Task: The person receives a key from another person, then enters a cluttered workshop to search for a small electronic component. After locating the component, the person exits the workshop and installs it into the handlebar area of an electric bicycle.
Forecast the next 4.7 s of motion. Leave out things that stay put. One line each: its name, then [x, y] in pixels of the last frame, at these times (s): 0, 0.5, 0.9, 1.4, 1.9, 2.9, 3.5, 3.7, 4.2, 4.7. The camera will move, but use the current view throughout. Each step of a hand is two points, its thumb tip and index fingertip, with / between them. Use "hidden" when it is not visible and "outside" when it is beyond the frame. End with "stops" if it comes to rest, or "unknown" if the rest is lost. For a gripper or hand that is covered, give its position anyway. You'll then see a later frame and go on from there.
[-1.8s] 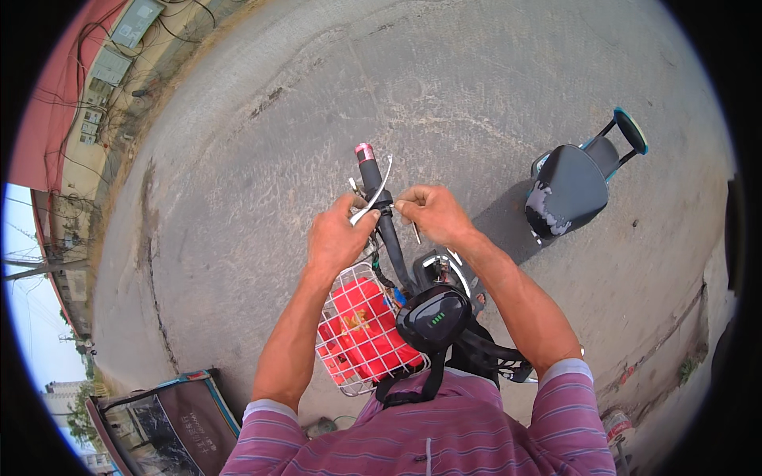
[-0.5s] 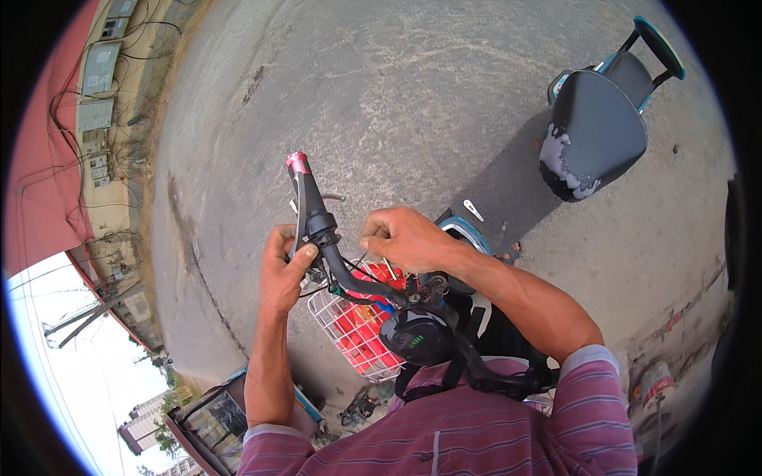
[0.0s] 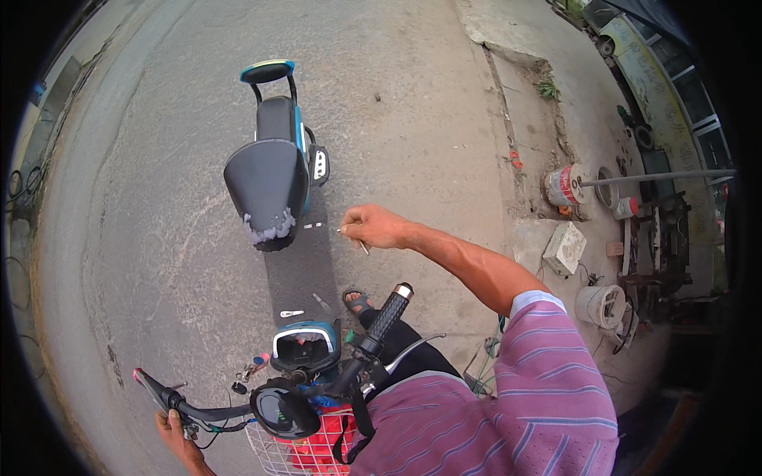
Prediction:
curved silver brake lever: [161, 405] [299, 455] [354, 422] [414, 401] [501, 330] hidden [549, 329] [524, 326] [468, 351] [450, 385]
T-handle socket wrench: hidden hidden hidden hidden hidden [596, 318] [588, 301] [584, 292] [563, 254] [458, 257]
small slim metal tool: [363, 246] [498, 406] [499, 430] hidden hidden hidden hidden hidden hidden hidden
left hand: [168, 409]/[173, 416] [325, 472]/[320, 463] [345, 435]/[342, 431] [406, 417]/[401, 415] [498, 341]/[488, 340] [571, 348]/[564, 350] [552, 343]/[543, 347] [525, 341]/[516, 343] [481, 364]/[470, 360] [475, 385]/[473, 388]
right hand: [344, 231]/[348, 236] [504, 396]/[503, 395] [505, 422]/[502, 422] [503, 440]/[503, 437] [555, 408]/[552, 409] [589, 321]/[586, 321] [620, 340]/[616, 341] [598, 331]/[597, 332] [583, 247]/[577, 258] [509, 201]/[501, 219]

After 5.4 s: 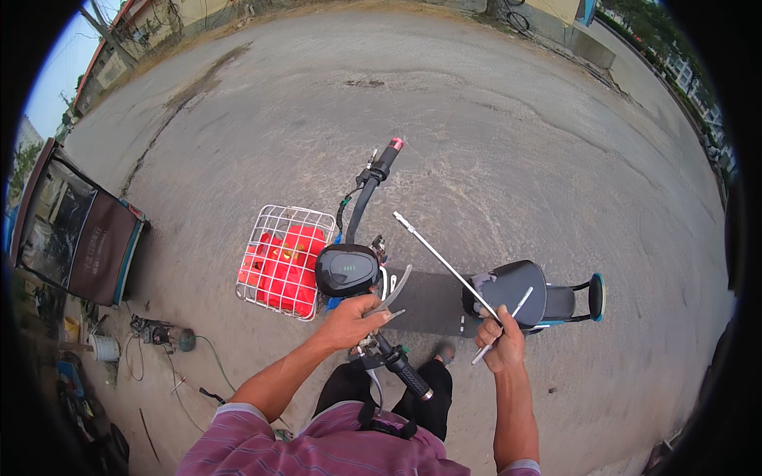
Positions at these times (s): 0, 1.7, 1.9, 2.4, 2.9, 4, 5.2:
curved silver brake lever: [394, 293] [401, 250] [404, 240] [415, 195] [404, 187] [413, 192] [407, 190]
T-handle socket wrench: [450, 268] [427, 211] [425, 214] [425, 215] [430, 211] stops
left hand: [388, 316]/[380, 320] [405, 271]/[400, 283] [409, 257]/[409, 268] [429, 205]/[425, 222] [425, 196]/[426, 209] [432, 202]/[430, 212] [424, 201]/[426, 210]
right hand: [507, 305]/[485, 313] [478, 229]/[467, 235] [471, 235]/[457, 240] [465, 247]/[458, 251] [490, 219]/[483, 208] [506, 227]/[486, 237] [494, 243]/[482, 237]

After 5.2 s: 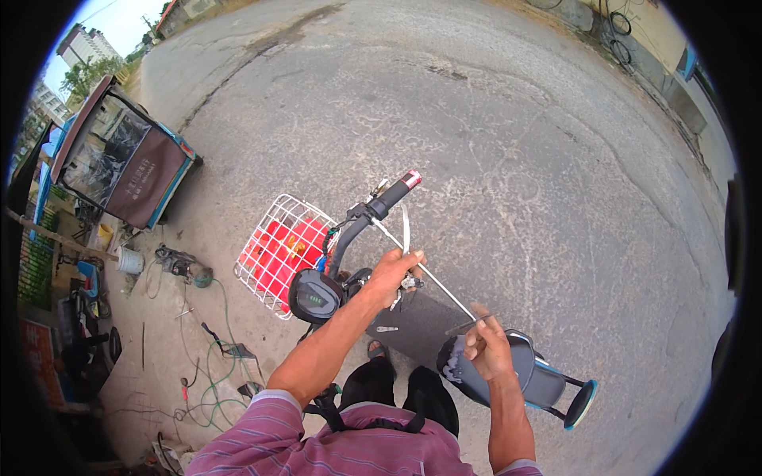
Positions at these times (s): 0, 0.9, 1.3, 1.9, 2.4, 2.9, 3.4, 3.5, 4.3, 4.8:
curved silver brake lever: [406, 232] [400, 229] [395, 230] [397, 228] [362, 291] [383, 304] stops
T-handle socket wrench: [424, 269] [425, 266] [421, 269] [429, 272] [397, 338] stops
left hand: [419, 252]/[421, 260] [416, 245]/[420, 256] [411, 246]/[415, 257] [412, 246]/[419, 258] [375, 309]/[380, 319] [386, 325]/[383, 331] [386, 324]/[385, 329] [382, 323]/[380, 330] stops
right hand: [480, 325]/[474, 308] [482, 335]/[489, 317] [488, 327]/[494, 314] [480, 337]/[482, 327] [428, 253]/[425, 262] [376, 214]/[374, 227] [372, 213]/[365, 228] stops

